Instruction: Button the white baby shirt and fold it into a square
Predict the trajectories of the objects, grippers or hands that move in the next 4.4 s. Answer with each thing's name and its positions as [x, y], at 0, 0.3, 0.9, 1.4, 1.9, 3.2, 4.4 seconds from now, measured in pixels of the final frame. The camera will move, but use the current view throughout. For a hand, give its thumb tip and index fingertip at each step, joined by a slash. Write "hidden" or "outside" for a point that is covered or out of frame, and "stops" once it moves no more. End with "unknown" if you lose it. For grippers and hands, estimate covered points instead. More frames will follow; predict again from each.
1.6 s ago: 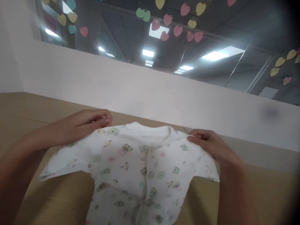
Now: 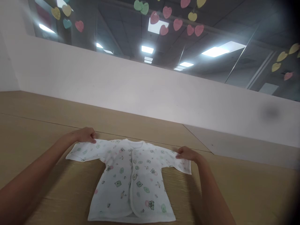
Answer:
left hand: [94, 142]/[91, 142] [90, 143]/[87, 142] [92, 134]/[90, 135] [132, 150]/[132, 152] [133, 149]/[134, 149] stops
right hand: [177, 157]/[180, 157] [179, 156]/[180, 157] [188, 147]/[184, 144] [140, 148]/[139, 149] [137, 149]/[136, 149] [138, 149]/[135, 147] [138, 150]/[136, 149]

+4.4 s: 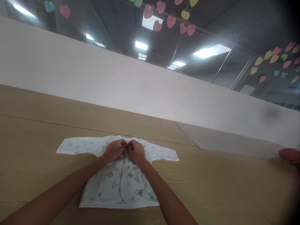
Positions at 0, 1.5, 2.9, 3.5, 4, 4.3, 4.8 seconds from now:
left hand: [126, 144]/[126, 146] [125, 157]/[124, 157] [126, 166]/[121, 167] [124, 168]/[120, 169] [127, 169]/[120, 168] [128, 165]/[123, 166] [126, 139]/[125, 141]
right hand: [130, 146]/[128, 146] [129, 156]/[129, 157] [128, 166]/[128, 169] [128, 169]/[127, 170] [128, 173]/[125, 172] [126, 172]/[127, 172] [123, 149]/[127, 146]

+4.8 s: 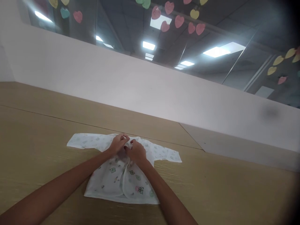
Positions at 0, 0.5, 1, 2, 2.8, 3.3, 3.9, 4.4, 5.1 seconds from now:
left hand: [130, 137]/[129, 139] [128, 142]/[130, 142] [130, 143]/[131, 144] [133, 142]/[131, 141] [130, 144]/[131, 141] stops
right hand: [127, 147]/[131, 144] [138, 142]/[137, 145] [134, 145]/[133, 144] [133, 146]/[131, 145] [133, 146]/[131, 146] [133, 145]/[131, 146] [133, 146]/[132, 146] stops

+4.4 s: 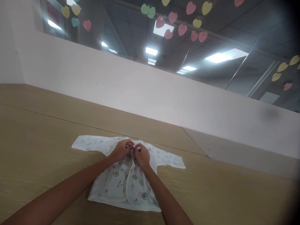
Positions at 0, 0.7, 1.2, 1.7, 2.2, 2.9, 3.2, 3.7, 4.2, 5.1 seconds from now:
left hand: [133, 146]/[134, 145] [131, 147]/[133, 145] [127, 149]/[131, 149] [131, 154]/[133, 153] [133, 158]/[134, 152] [132, 158]/[134, 152] [132, 156]/[135, 155] [133, 155]/[134, 150] stops
right hand: [136, 148]/[135, 149] [137, 148]/[135, 148] [132, 151]/[133, 154] [137, 158]/[136, 160] [137, 157]/[136, 159] [135, 160]/[134, 160] [134, 159]/[134, 158] [135, 157]/[134, 156] stops

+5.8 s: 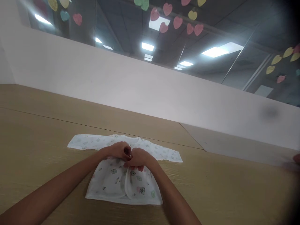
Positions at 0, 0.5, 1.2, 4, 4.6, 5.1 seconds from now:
white patterned baby shirt: [126, 171] [126, 171] [126, 171] [128, 168] [134, 131] [137, 123]
left hand: [129, 160]/[128, 158] [128, 169]/[129, 166] [127, 167]/[130, 159] [95, 139]/[90, 137] [97, 104]/[96, 106] [91, 91]/[90, 94]
right hand: [127, 167]/[134, 168] [136, 168]/[135, 169] [133, 165]/[132, 168] [174, 152]/[176, 153] [190, 122]/[190, 127] [206, 117]/[205, 123]

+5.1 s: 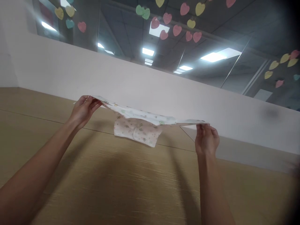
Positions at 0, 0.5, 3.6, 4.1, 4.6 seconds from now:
white patterned baby shirt: [138, 127] [138, 144] [124, 178] [125, 178] [127, 178]
left hand: [94, 96]/[93, 99] [95, 106]/[96, 109] outside/[133, 214] unknown
right hand: [207, 122]/[206, 128] [198, 129]/[199, 132] [142, 179]/[137, 182] unknown

